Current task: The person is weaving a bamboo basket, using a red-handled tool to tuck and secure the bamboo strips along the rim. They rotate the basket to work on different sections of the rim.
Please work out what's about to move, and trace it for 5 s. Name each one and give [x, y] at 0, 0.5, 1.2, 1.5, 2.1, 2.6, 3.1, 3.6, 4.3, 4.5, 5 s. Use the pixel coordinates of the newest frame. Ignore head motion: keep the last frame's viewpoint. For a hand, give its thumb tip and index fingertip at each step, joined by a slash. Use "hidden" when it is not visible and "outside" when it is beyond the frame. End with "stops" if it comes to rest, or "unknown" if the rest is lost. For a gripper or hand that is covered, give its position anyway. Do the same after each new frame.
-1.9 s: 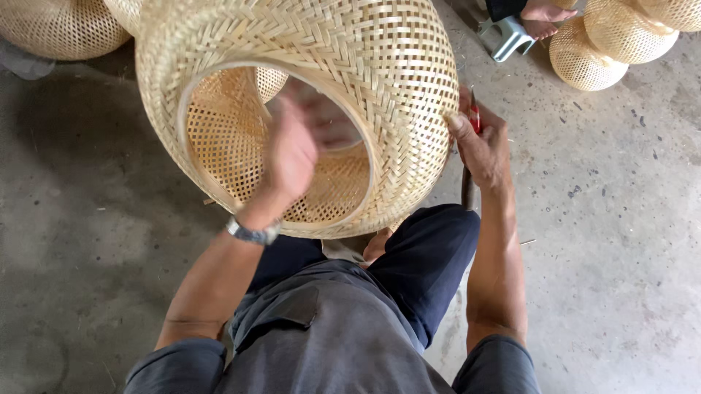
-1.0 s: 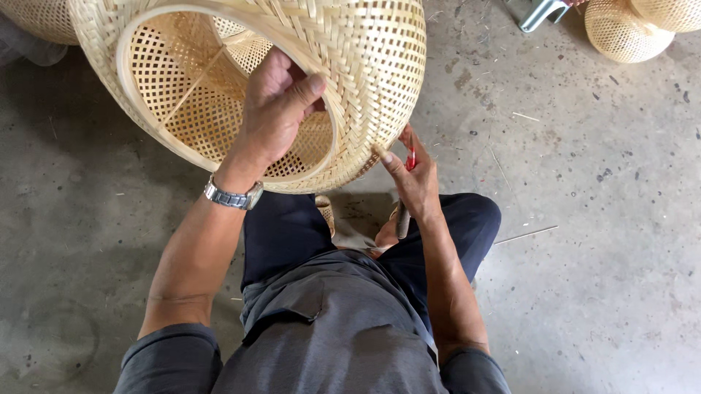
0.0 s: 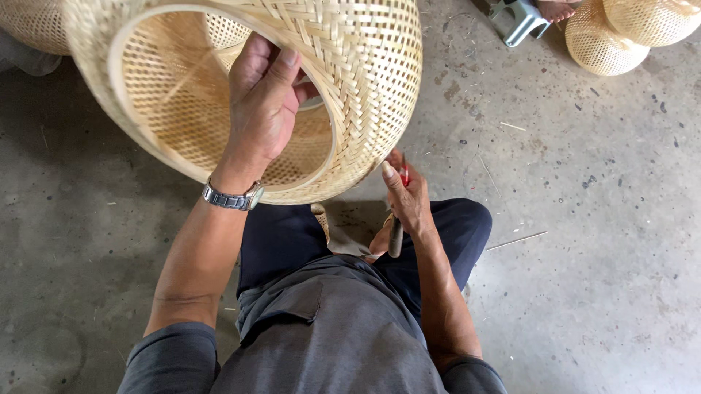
round woven bamboo basket: [241, 77] [232, 88] [242, 92] [245, 92] [255, 93] [253, 92] [255, 93] [256, 96] [257, 79] [252, 84] [254, 91]
red-handled knife tool: [402, 194] [405, 182] [413, 157] [422, 159] [441, 169] [414, 159] [425, 164] [440, 115] [437, 179] [433, 173] [416, 151]
left hand: [288, 52]/[303, 29] [306, 85]/[318, 69] [311, 93]/[323, 73] [312, 94]/[325, 76] [317, 99]/[330, 87] [311, 96]/[324, 81] [316, 98]/[327, 84] [315, 112]/[332, 105] [298, 14]/[311, 0] [292, 50]/[305, 37] [299, 80]/[310, 57]
right hand: [385, 167]/[386, 151] [412, 161]/[414, 133] [361, 155]/[365, 104] [372, 150]/[349, 116] [389, 120]/[382, 95] [374, 151]/[390, 102] [373, 143]/[354, 111] [424, 100]/[443, 67] [418, 147]/[418, 140] [429, 144]/[426, 126] [363, 150]/[370, 98]

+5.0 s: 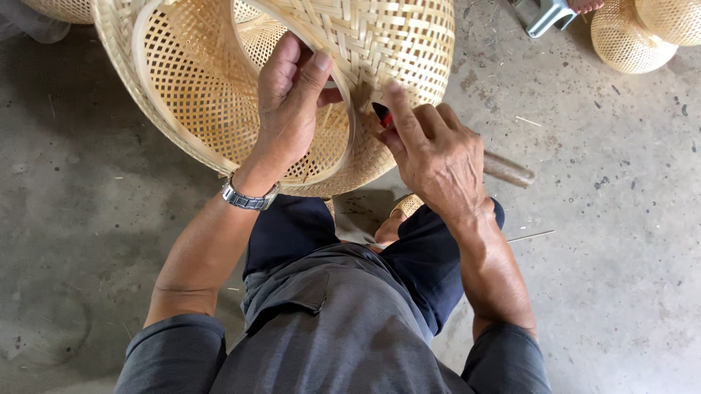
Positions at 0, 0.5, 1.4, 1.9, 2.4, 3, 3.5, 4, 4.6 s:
round woven bamboo basket: [274, 68] [276, 71] [271, 66] [272, 61] [271, 58] [273, 56] [310, 64] [324, 36] [357, 62]
red-handled knife tool: [438, 140] [446, 139] hidden hidden [421, 177] [451, 159] [452, 161] [410, 197] [423, 209]
left hand: [321, 58]/[333, 34] [324, 61]/[336, 47] [312, 56]/[327, 42] [317, 52]/[329, 34] [328, 64]/[338, 56] [328, 68]/[339, 51] outside outside [410, 105]/[413, 61]
right hand: [381, 138]/[395, 82] [388, 117]/[361, 85] [431, 116]/[433, 88] [420, 137]/[434, 97] [371, 130]/[368, 87] [472, 100]/[480, 74] [461, 116]/[444, 132] [411, 158]/[397, 152] [432, 164]/[414, 165]

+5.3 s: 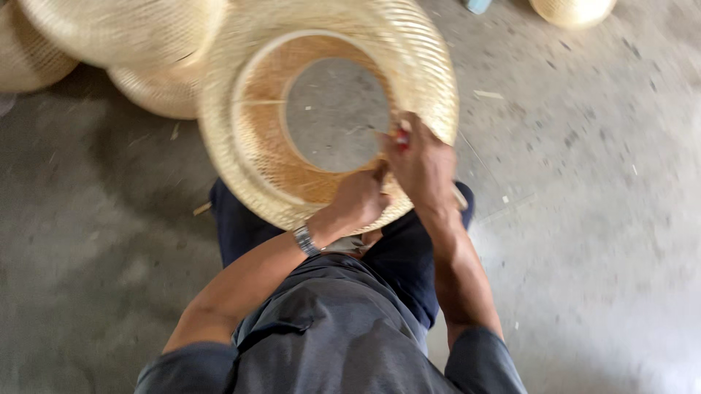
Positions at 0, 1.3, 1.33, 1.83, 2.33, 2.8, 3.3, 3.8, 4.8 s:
round woven bamboo basket: [329, 109] outside outside outside outside stops
round woven bamboo basket: [123, 24] [123, 24] [123, 24] [123, 24] [123, 24] [123, 24] outside outside [315, 34]
red-handled knife tool: [422, 159] [392, 122] [392, 125] [381, 135] [385, 217] [400, 165] [378, 173] [369, 170] [379, 120]
left hand: [386, 196]/[386, 165] [101, 377]/[90, 374] [103, 384]/[92, 388] outside [185, 315]/[134, 330] [190, 101]/[135, 69] unknown
right hand: [386, 134]/[404, 112] [355, 129]/[376, 140] [353, 131]/[372, 141] [345, 130]/[351, 130] [372, 202]/[364, 197] [381, 138]/[375, 141] [358, 155]/[353, 158] [349, 152]/[346, 155] [391, 70]/[365, 78]

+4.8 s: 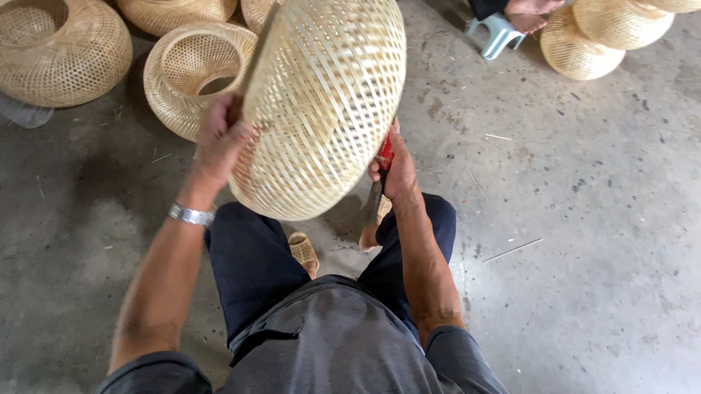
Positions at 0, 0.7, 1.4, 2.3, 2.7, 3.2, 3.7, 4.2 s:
round woven bamboo basket: [318, 104] [359, 121] [261, 94] [182, 148] [190, 141] [200, 125] [160, 143] [146, 154]
red-handled knife tool: [382, 170] [423, 199] [400, 183] [359, 194] [371, 184] [369, 198] [350, 220] [357, 212]
left hand: [245, 131]/[250, 106] [253, 66]/[310, 85] [252, 77]/[259, 103] [274, 180]/[281, 165] [286, 175]/[289, 179] [175, 62]/[183, 40] [197, 103]/[198, 74] [205, 114]/[162, 75]
right hand: [395, 123]/[370, 130] [413, 172]/[403, 182] [389, 158]/[392, 142] [351, 165]/[342, 173] [337, 173]/[371, 118] [335, 184]/[351, 157] [325, 203]/[326, 185] [343, 188]/[349, 172]

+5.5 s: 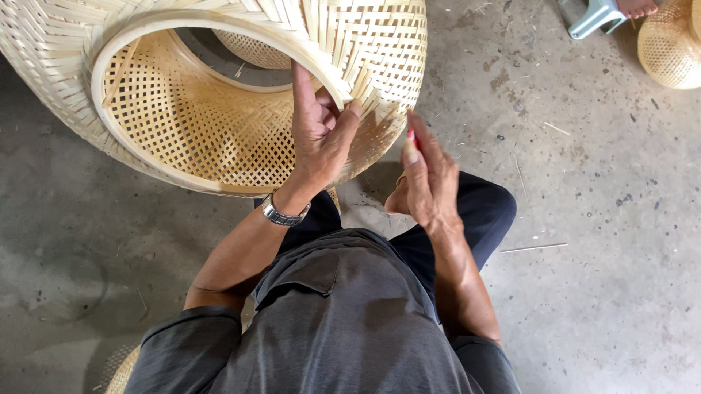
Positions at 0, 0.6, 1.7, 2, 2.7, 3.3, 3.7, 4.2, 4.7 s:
round woven bamboo basket: [214, 71] [222, 76] [226, 77] [226, 76] [222, 77] [225, 82] [245, 87] [248, 92] [261, 92]
red-handled knife tool: [417, 153] [407, 160] [402, 154] [404, 154] [427, 151] [396, 179] [405, 164] stops
left hand: [356, 105]/[297, 51] [366, 114]/[318, 64] [370, 121]/[331, 73] [372, 123]/[332, 73] [364, 117]/[320, 75] [331, 115]/[276, 70] [338, 119]/[297, 73] [341, 127]/[313, 78] [343, 133]/[320, 79]
right hand: [409, 145]/[413, 110] [393, 151]/[400, 129] [389, 143]/[394, 125] [389, 141]/[393, 122] [423, 143]/[421, 127] [376, 171]/[383, 149] [385, 164]/[387, 133] [379, 159]/[377, 126] [382, 163]/[376, 130]

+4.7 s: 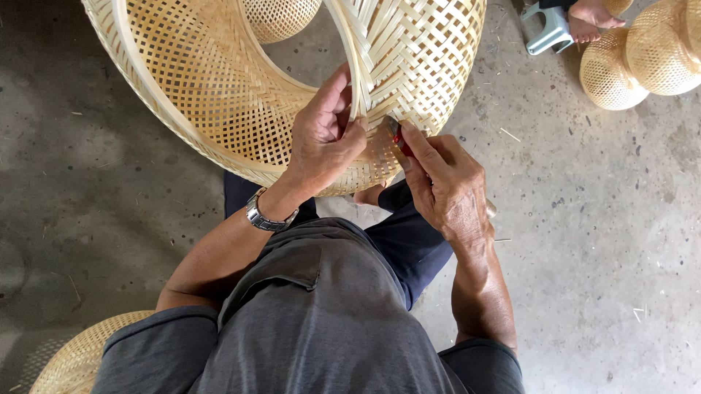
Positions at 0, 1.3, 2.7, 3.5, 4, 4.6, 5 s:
round woven bamboo basket: [285, 61] [309, 68] [321, 71] [317, 70] [301, 65] [303, 59] [287, 53]
red-handled knife tool: [425, 159] [439, 110] [517, 117] [491, 126] [472, 166] [407, 205] [401, 202]
left hand: [360, 120]/[353, 60] [361, 127]/[367, 69] [362, 127]/[367, 83] [363, 129]/[359, 96] [371, 128]/[370, 101] [375, 133]/[379, 101] [380, 136]/[378, 102]
right hand: [403, 154]/[405, 120] [410, 108]/[402, 95] [481, 83]/[512, 61] [461, 102]/[493, 74] [491, 131]/[466, 126] [394, 187]/[402, 160] [391, 186]/[395, 156]

